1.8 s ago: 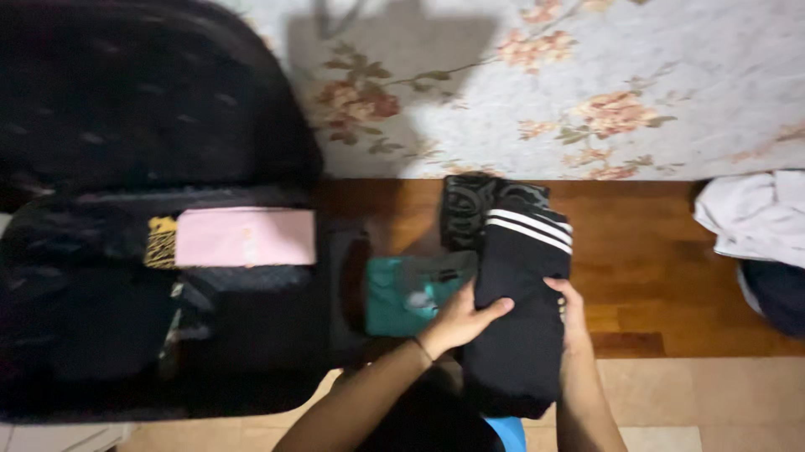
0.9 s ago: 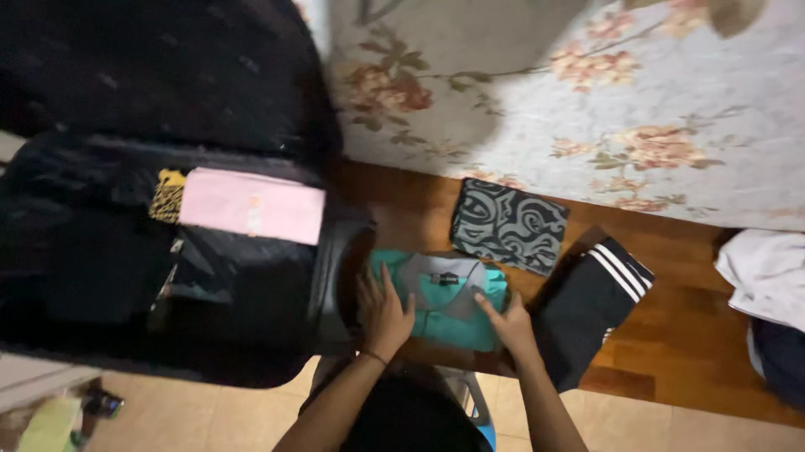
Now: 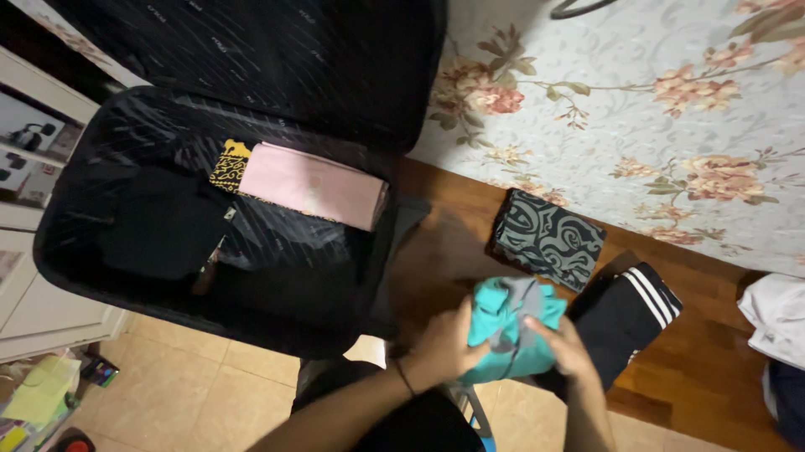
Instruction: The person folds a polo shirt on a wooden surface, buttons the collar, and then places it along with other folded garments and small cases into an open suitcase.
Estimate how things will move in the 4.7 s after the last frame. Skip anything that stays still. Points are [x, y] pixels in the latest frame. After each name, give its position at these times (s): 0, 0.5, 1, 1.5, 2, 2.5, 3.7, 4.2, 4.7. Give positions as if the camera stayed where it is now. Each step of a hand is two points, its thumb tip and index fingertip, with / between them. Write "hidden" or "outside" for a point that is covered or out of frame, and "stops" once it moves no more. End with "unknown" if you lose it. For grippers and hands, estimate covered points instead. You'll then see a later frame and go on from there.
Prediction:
black shorts with white stripes: [619, 324] [619, 324] [619, 324] [619, 324] [619, 324] [619, 324] [619, 324] [619, 324] [576, 330]
teal polo shirt with grey collar: [513, 329] [288, 250] [311, 288] [314, 286] [306, 289] [305, 286] [301, 278] [278, 284] [278, 284]
left hand: [488, 341]/[470, 295] [242, 229]/[259, 189] [277, 286]/[282, 232] [284, 293]/[327, 261] [310, 278]/[322, 231] [296, 277]/[316, 242] [292, 280]/[318, 255] [482, 311]/[473, 301] [538, 343]/[530, 298]
right hand: [528, 321]/[526, 311] [356, 275]/[364, 232] [372, 292]/[383, 250] [358, 327]/[354, 259] [358, 321]/[365, 265] [326, 300]/[339, 244] [329, 311]/[337, 272] [503, 309]/[508, 297] [555, 337]/[568, 327]

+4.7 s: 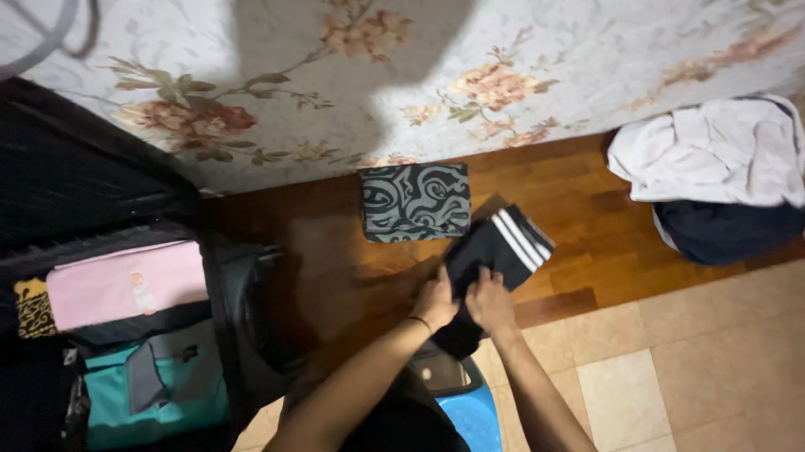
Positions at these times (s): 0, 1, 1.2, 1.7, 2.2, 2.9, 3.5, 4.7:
black shorts with white stripes: [485, 270] [375, 326] [373, 328] [371, 337] outside [27, 440] [31, 442] outside
left hand: [460, 297]/[437, 257] [348, 279]/[349, 279] [344, 278]/[346, 280] [339, 314]/[340, 301] [14, 368]/[17, 319] [114, 398]/[114, 327] [159, 393]/[156, 331] [197, 362]/[209, 326]
right hand: [472, 284]/[483, 267] [384, 303]/[372, 271] [394, 305]/[386, 277] [427, 286]/[413, 264] [232, 309]/[213, 281] [207, 380]/[185, 318] [237, 395]/[185, 323] [248, 342]/[219, 308]

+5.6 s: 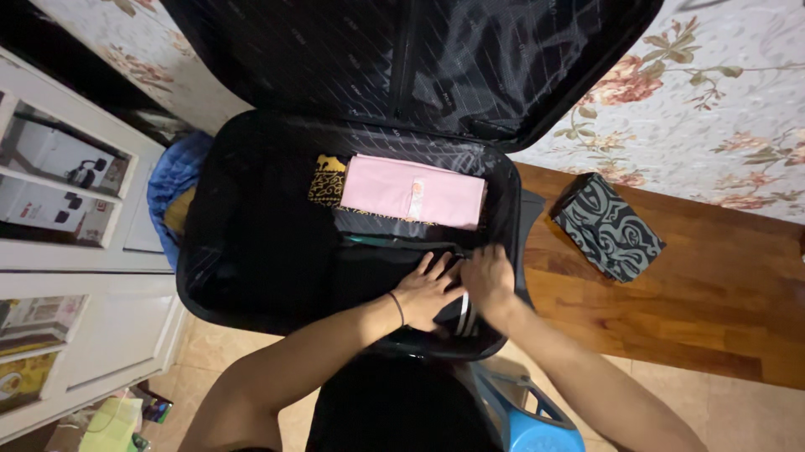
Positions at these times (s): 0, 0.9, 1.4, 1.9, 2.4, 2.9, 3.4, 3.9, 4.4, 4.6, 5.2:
black and grey swirl-patterned garment: [608, 227] [608, 227] [608, 227] [608, 227] [608, 227] [608, 227] [608, 227] [585, 239] [585, 255] [588, 271] [621, 270]
black suitcase strap: hidden [508, 230] [513, 248] [505, 246] [518, 244] [509, 240] [496, 235] [513, 249] stops
left hand: [438, 335]/[468, 285] [464, 295]/[461, 259] [480, 283]/[480, 272] [482, 246]/[489, 233] [491, 232]/[493, 220] [500, 243]/[500, 232] [497, 249]/[501, 238] [617, 305]/[621, 275] [544, 257]/[503, 239] [551, 265]/[522, 253] [597, 271]/[548, 226]
right hand: [473, 278]/[475, 265] [519, 239]/[528, 232] [534, 253]/[530, 244] [528, 255]/[526, 232] [554, 237]/[554, 232] [522, 246]/[519, 244] [531, 251]/[535, 242] [545, 280]/[556, 247] [587, 261]/[614, 255] [592, 270]/[600, 266] [631, 250]/[614, 252]

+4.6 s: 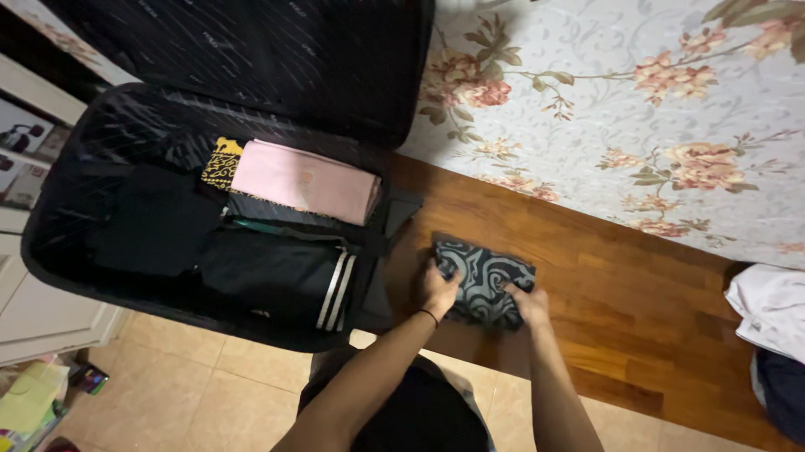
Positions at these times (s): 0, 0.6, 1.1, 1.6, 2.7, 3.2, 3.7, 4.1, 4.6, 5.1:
black and grey swirl-patterned garment: [483, 282] [469, 285] [271, 265] [272, 278] [298, 281] stops
left hand: [460, 273]/[439, 258] [442, 283]/[417, 233] [242, 259]/[235, 196] [232, 288]/[253, 219] [267, 285]/[307, 268] [241, 300]/[297, 273] [236, 284]/[279, 229] [219, 267]/[236, 218] [161, 288]/[185, 200] [180, 283]/[207, 194]
right hand: [505, 283]/[517, 280] [521, 266]/[513, 266] [332, 292]/[351, 242] [328, 314]/[367, 252] [326, 288]/[320, 249] [331, 297]/[322, 251] [316, 326]/[323, 248] [215, 283]/[225, 213] [220, 285]/[229, 217] [329, 337]/[338, 250]

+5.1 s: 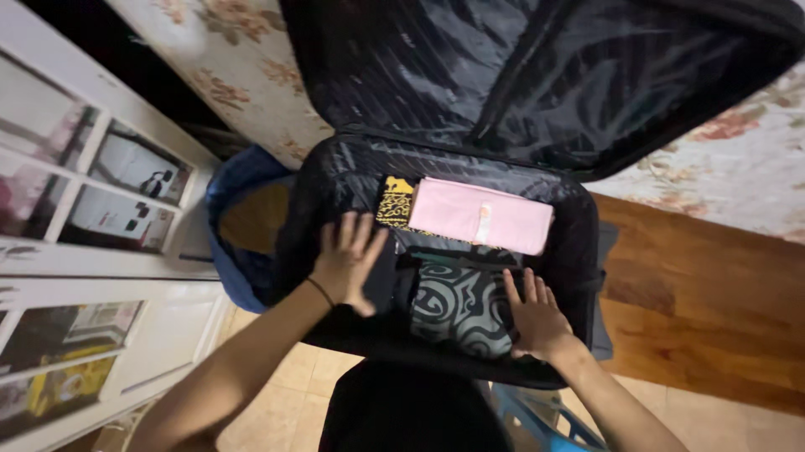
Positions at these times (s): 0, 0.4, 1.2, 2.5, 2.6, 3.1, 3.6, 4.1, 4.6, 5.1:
left hand: [366, 318]/[381, 231] [431, 341]/[477, 291] [472, 348]/[496, 310] [649, 385]/[655, 362] [671, 390]/[688, 370] [776, 377]/[793, 368] outside outside outside outside
right hand: [514, 360]/[508, 272] [503, 325]/[496, 274] [506, 320]/[524, 285] [663, 401]/[672, 374] [677, 400]/[683, 378] [770, 390]/[779, 376] outside outside outside outside

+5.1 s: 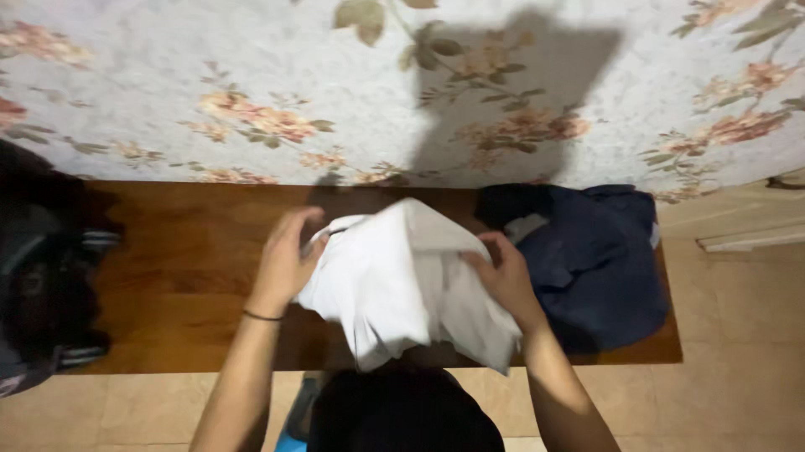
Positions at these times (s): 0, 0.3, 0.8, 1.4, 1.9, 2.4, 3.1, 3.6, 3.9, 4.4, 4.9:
white shirt with blue butterfly print: [402, 282] [373, 275] [276, 242] [243, 246] [267, 283] [253, 282] [272, 285] [304, 291] [294, 295] [273, 278] [281, 279]
left hand: [331, 246]/[324, 223] [343, 280]/[314, 240] [196, 217]/[193, 206] [117, 204]/[112, 189] [248, 311]/[238, 295] [300, 349]/[306, 317] [303, 326]/[309, 314] [309, 369]/[301, 368] [215, 332]/[208, 330] [205, 292]/[193, 276] [199, 290]/[160, 250]
right hand: [469, 260]/[474, 248] [409, 286]/[441, 255] [370, 282]/[396, 266] [368, 252]/[382, 242] [313, 327]/[330, 309] [318, 307]/[323, 290] [351, 309]/[364, 294] [403, 239]/[406, 235] [370, 286]/[382, 277] [350, 278]/[357, 256] [321, 297]/[338, 273]

